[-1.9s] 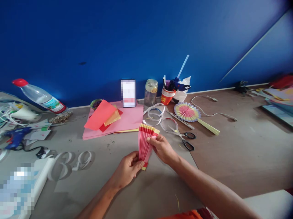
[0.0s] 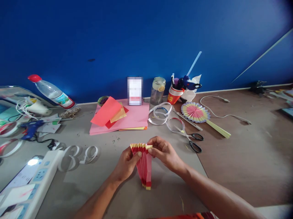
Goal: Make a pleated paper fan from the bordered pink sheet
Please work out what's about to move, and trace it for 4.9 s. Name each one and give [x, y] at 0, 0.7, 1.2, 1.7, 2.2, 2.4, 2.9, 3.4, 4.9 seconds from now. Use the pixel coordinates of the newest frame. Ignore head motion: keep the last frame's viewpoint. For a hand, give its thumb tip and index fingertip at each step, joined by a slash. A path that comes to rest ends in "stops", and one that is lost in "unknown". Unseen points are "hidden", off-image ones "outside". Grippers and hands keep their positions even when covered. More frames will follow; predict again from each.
pleated pink paper with red and yellow borders: [145, 165] [143, 172] stops
left hand: [142, 152]/[143, 155] [146, 157]/[145, 161] [146, 157]/[148, 163] [146, 158]/[144, 158] [148, 157]/[145, 158] [148, 156]/[145, 159] [147, 155]/[144, 158] [147, 154]/[145, 157] [147, 154]/[143, 154]
right hand: [147, 149]/[148, 147] [144, 154]/[149, 156] [145, 154]/[148, 158] [147, 153]/[150, 156] [148, 155]/[150, 156] [148, 155]/[150, 156] stops

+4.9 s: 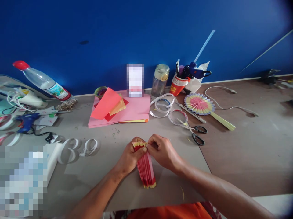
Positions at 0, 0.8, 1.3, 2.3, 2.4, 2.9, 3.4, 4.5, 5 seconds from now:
pleated pink paper with red and yellow borders: [145, 165] [142, 165] [139, 157] [140, 153] [141, 153] [141, 154] [140, 155] [136, 151] [136, 150]
left hand: [148, 147]/[144, 147] [147, 144]/[142, 146] [136, 138]/[132, 141] [132, 143]/[129, 145] [131, 144]/[129, 146] [134, 145]/[132, 148] [135, 147]/[133, 148] [126, 138]/[125, 141] [129, 137]/[127, 140]
right hand: [149, 145]/[151, 148] [149, 142]/[148, 149] [143, 158]/[145, 158] [148, 152]/[144, 152] [145, 155]/[142, 147] [143, 152]/[143, 154] [145, 150]/[143, 156] [145, 152]/[143, 155] [145, 149]/[144, 154]

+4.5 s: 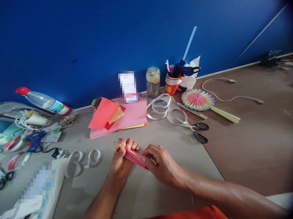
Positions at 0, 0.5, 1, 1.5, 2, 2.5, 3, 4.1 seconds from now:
pleated pink paper with red and yellow borders: [136, 158] [136, 158] [135, 157] [140, 152] [148, 159] [149, 161] [150, 161] [150, 163]
left hand: [124, 147]/[124, 150] [127, 145]/[126, 148] [125, 143]/[126, 141] [119, 144]/[115, 133] [140, 152]/[146, 153] [146, 152]/[150, 154] [145, 153]/[149, 153] [145, 153]/[146, 157]
right hand: [146, 158]/[144, 161] [146, 155]/[145, 160] [143, 158]/[140, 156] [152, 153]/[146, 151] [153, 150]/[151, 151] [152, 150]/[150, 150] [152, 149]/[153, 151] [150, 153]/[152, 155]

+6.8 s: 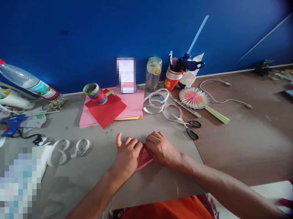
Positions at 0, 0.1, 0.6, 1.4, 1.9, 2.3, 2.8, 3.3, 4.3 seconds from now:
pleated pink paper with red and yellow borders: [144, 158] [144, 158] [144, 159] [144, 156] [140, 157] [140, 164] [143, 159] stops
left hand: [137, 147]/[140, 152] [138, 148]/[140, 152] [140, 147]/[141, 151] [137, 148]/[141, 149] [134, 145]/[134, 153] [139, 151]/[139, 157] [136, 147]/[139, 151] [134, 147]/[140, 151] [139, 147]/[142, 149]
right hand: [147, 146]/[150, 151] [146, 146]/[150, 151] [148, 147]/[150, 150] [149, 147]/[148, 149] [145, 146]/[144, 151] [148, 151]/[146, 155] [145, 147]/[148, 150] [149, 148]/[149, 149] [149, 152]/[149, 154]

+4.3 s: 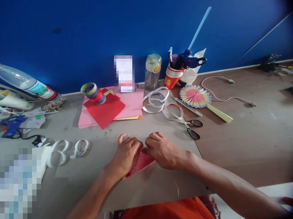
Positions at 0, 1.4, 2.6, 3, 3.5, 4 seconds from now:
right hand: [149, 153]/[149, 155] [150, 153]/[152, 153] [153, 146]/[155, 149] [155, 145]/[156, 148] [156, 147]/[156, 149] [154, 148]/[154, 150]

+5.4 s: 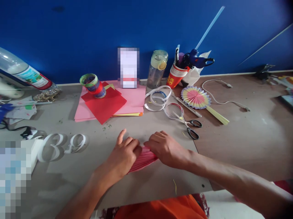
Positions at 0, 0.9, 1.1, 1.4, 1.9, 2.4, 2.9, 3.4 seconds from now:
left hand: [136, 149]/[140, 151] [134, 148]/[141, 151] [134, 149]/[140, 151] [131, 145]/[140, 146] [129, 147]/[134, 151] [133, 149]/[139, 150] [127, 146]/[139, 147] [125, 146]/[132, 151]
right hand: [150, 148]/[148, 148] [154, 149]/[156, 151] [157, 151]/[157, 152] [157, 149]/[157, 151] [158, 150]/[156, 151] [159, 150]/[157, 152] [158, 148]/[150, 147] [159, 147]/[157, 148]

